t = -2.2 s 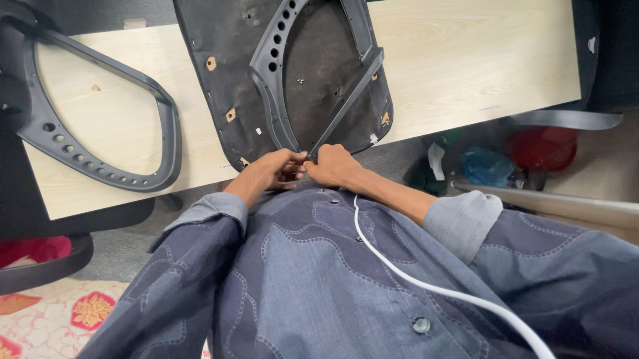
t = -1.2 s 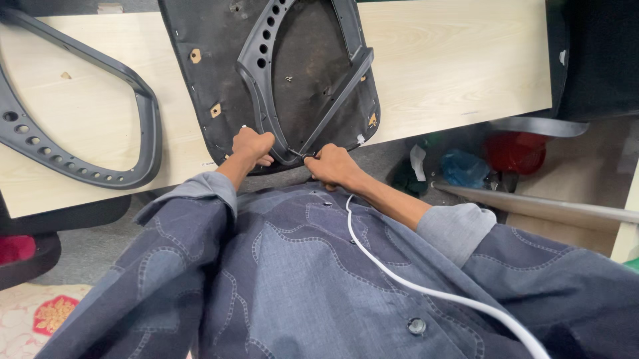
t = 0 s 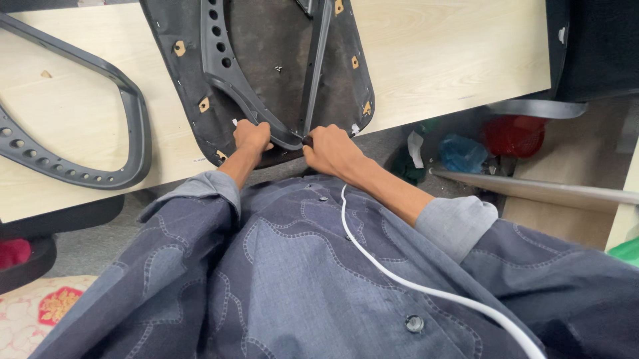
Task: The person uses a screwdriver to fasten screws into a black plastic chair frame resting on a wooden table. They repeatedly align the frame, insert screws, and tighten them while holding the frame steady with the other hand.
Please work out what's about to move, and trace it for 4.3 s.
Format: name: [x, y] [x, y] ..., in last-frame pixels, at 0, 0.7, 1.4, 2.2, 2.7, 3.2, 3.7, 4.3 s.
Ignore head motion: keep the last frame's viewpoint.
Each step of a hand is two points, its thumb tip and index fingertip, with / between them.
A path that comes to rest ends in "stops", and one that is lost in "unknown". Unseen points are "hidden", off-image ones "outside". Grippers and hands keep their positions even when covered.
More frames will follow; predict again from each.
left hand: [263, 127]/[260, 130] [276, 134]/[253, 130] [277, 136]/[244, 129] [272, 131]/[271, 135] [280, 134]/[276, 136] [283, 133]/[236, 108] [286, 140]/[239, 115] [288, 144]/[249, 126]
right hand: [306, 145]/[313, 144] [302, 145]/[317, 164] [306, 141]/[309, 151] [299, 152]/[314, 150] [316, 134]/[323, 152] [320, 157]/[327, 149] [314, 148]/[320, 161] [316, 151]/[326, 151]

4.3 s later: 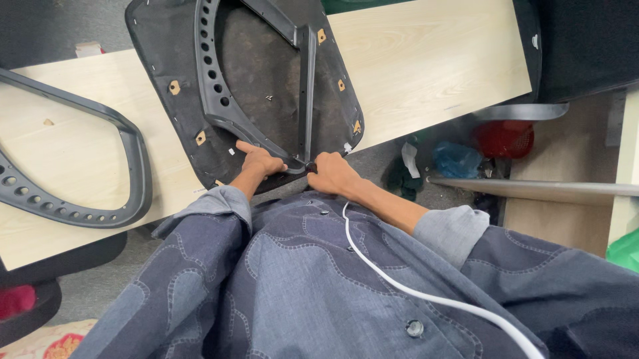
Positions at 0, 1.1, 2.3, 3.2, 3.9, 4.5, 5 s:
left hand: [285, 166]/[245, 153] [286, 165]/[257, 158] [284, 164]/[241, 148] [283, 165]/[245, 154] [284, 166]/[259, 162] [284, 165]/[261, 161] [284, 164]/[256, 158]
right hand: [312, 172]/[322, 171] [310, 164]/[311, 178] [306, 170]/[313, 177] [317, 161]/[313, 172] [314, 158]/[312, 167] [314, 174]/[322, 168] [313, 159]/[313, 170]

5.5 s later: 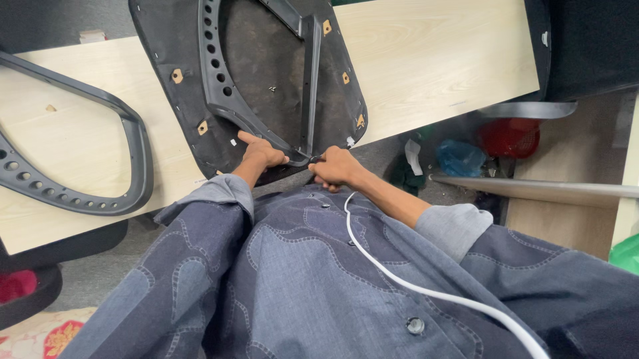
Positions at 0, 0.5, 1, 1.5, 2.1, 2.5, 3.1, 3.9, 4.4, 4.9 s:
left hand: [289, 159]/[262, 153] [288, 161]/[253, 149] [289, 160]/[266, 156] [288, 160]/[263, 155] [288, 159]/[243, 137] [287, 158]/[248, 142] [288, 161]/[255, 151] [288, 160]/[251, 146] [288, 159]/[248, 143] [288, 159]/[257, 150]
right hand: [315, 168]/[321, 177] [318, 176]/[323, 162] [313, 162]/[324, 165] [320, 153]/[319, 162] [317, 165]/[324, 175] [315, 171]/[322, 174] [316, 159]/[317, 169] [315, 163]/[320, 171] [325, 178]/[324, 158] [311, 155]/[316, 167]

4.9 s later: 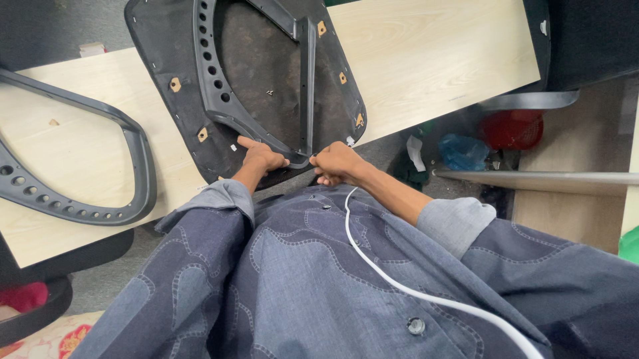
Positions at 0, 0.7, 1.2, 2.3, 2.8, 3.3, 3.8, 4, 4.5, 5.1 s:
red and black screwdriver: [315, 158] [312, 156] [312, 153] [319, 163] [329, 140] [336, 141] [336, 143] [338, 142] [337, 142] [331, 136]
left hand: [288, 162]/[257, 154] [286, 162]/[239, 142] [287, 163]/[263, 160] [274, 147]/[271, 162] [265, 103]/[265, 96] [269, 95]/[270, 94] [262, 99]/[264, 95] [261, 94]/[262, 90] [266, 90]/[266, 92] [270, 87]/[266, 83]
right hand: [310, 157]/[316, 169] [312, 159]/[315, 163] [319, 170]/[315, 158] [313, 157]/[314, 164] [332, 148]/[327, 145] [337, 150]/[332, 144] [337, 151]/[332, 145] [338, 151]/[332, 147] [338, 152]/[332, 148] [333, 147]/[327, 149]

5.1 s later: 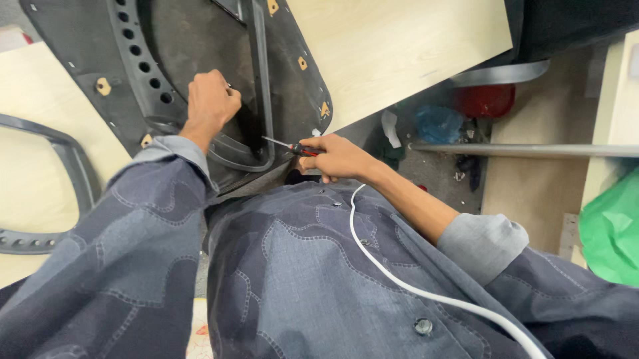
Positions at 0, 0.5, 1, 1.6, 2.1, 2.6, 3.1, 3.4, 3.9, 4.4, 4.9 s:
red and black screwdriver: [299, 149] [278, 155] [287, 173] [287, 172] [288, 168] [298, 174] [300, 171] [296, 168] [297, 159] [304, 162] [303, 168]
small screw: hidden [222, 136] [221, 166] [214, 155] [218, 153] [231, 164] [236, 162] [231, 157] [223, 145] [234, 143] [234, 152]
left hand: [228, 89]/[223, 85] [215, 139]/[217, 135] [206, 161]/[214, 151] [204, 153]/[214, 143] [209, 157]/[218, 148] [223, 166]/[231, 156] [228, 162]/[235, 154] [224, 158]/[232, 147] [213, 153]/[210, 130] [184, 140]/[172, 146] [178, 132]/[173, 143]
right hand: [302, 163]/[297, 162] [288, 173]/[277, 146] [304, 182]/[295, 165] [305, 179]/[291, 163] [303, 179]/[293, 161] [312, 188]/[303, 167] [315, 190]/[306, 166] [311, 186]/[303, 163] [308, 177]/[304, 156] [314, 179]/[309, 158] [313, 185]/[309, 162]

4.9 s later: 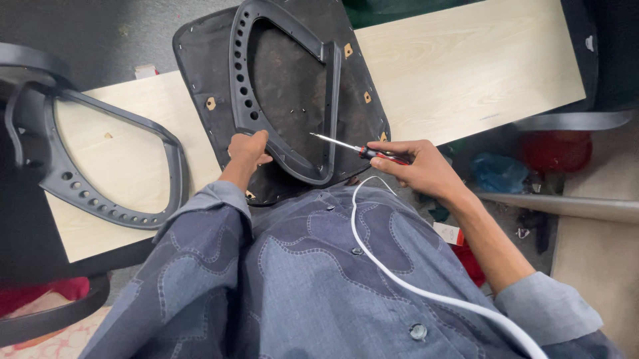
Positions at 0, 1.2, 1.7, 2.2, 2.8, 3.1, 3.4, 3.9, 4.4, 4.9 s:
black plastic armrest frame with holes: [258, 125] [281, 157] [281, 159] [313, 155] [313, 163] stops
red and black screwdriver: [364, 152] [359, 162] [362, 163] [359, 163] [344, 156] [336, 148] [332, 148] [332, 146] [323, 143] [313, 138]
small screw: [312, 134] [313, 151] [315, 151] [314, 150] [313, 154] [307, 149] [307, 150] [306, 152] [302, 155] [300, 157]
left hand: [262, 135]/[256, 145] [274, 160]/[271, 164] [273, 170]/[272, 170] [319, 165]/[324, 168] [286, 171]/[284, 161] [291, 195]/[284, 155] [291, 196]/[286, 156] [291, 195]/[287, 156] [294, 186]/[291, 160] [294, 189]/[294, 160]
right hand: [372, 164]/[369, 149] [369, 175]/[365, 158] [369, 176]/[366, 157] [370, 177]/[367, 158] [348, 163]/[348, 150] [339, 154]/[337, 144] [336, 154]/[335, 141] [341, 155]/[334, 138] [326, 140]/[332, 136] [320, 139]/[311, 127]

